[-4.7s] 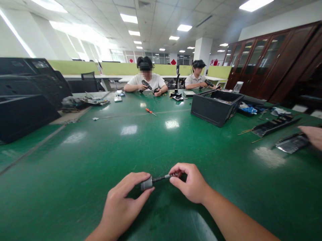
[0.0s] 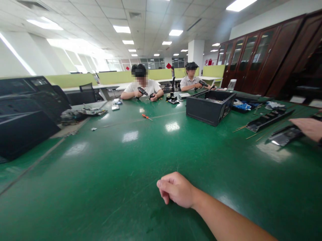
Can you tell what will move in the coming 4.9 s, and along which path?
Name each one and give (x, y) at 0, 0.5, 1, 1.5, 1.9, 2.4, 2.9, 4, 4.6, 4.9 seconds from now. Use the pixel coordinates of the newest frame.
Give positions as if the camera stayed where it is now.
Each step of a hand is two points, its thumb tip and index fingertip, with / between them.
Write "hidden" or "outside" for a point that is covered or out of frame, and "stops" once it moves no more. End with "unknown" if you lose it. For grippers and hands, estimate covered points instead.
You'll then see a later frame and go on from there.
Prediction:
gray and black cylindrical part with spring shaft: hidden (155, 179) (150, 186) stops
right hand: (155, 185)/(162, 198) (168, 181)/(164, 161) (164, 188)/(158, 179) (161, 191)/(157, 185) (159, 191)/(156, 186) (158, 189)/(157, 187) (158, 188)/(157, 187) stops

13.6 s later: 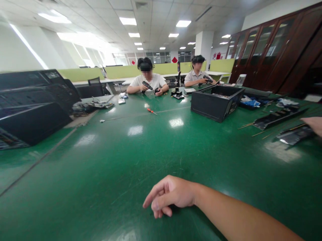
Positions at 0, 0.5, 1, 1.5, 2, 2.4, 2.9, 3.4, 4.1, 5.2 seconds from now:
gray and black cylindrical part with spring shaft: hidden hidden hidden (150, 182) (149, 187) (149, 187) (148, 188) (149, 189) (147, 189) (146, 188)
right hand: (150, 212)/(145, 211) (151, 213)/(145, 211) (153, 187)/(153, 174) (153, 191)/(152, 178) (155, 190)/(153, 186) (156, 192)/(155, 188) (155, 190)/(153, 182) (155, 187)/(155, 190) (156, 188)/(155, 189) (156, 187)/(155, 187)

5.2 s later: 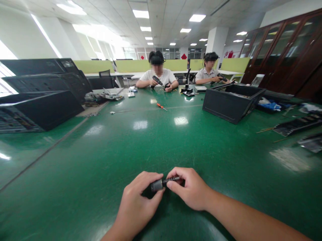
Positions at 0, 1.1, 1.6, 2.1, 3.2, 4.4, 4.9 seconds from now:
left hand: (160, 186)/(164, 178) (159, 186)/(162, 178) (158, 185)/(162, 177) (158, 185)/(161, 177) (158, 184)/(160, 176) stops
right hand: (168, 185)/(167, 185) (168, 183)/(167, 184) (168, 182)/(167, 183) (167, 182)/(166, 182) (169, 181)/(168, 180) (170, 179)/(168, 179) (170, 178)/(169, 179)

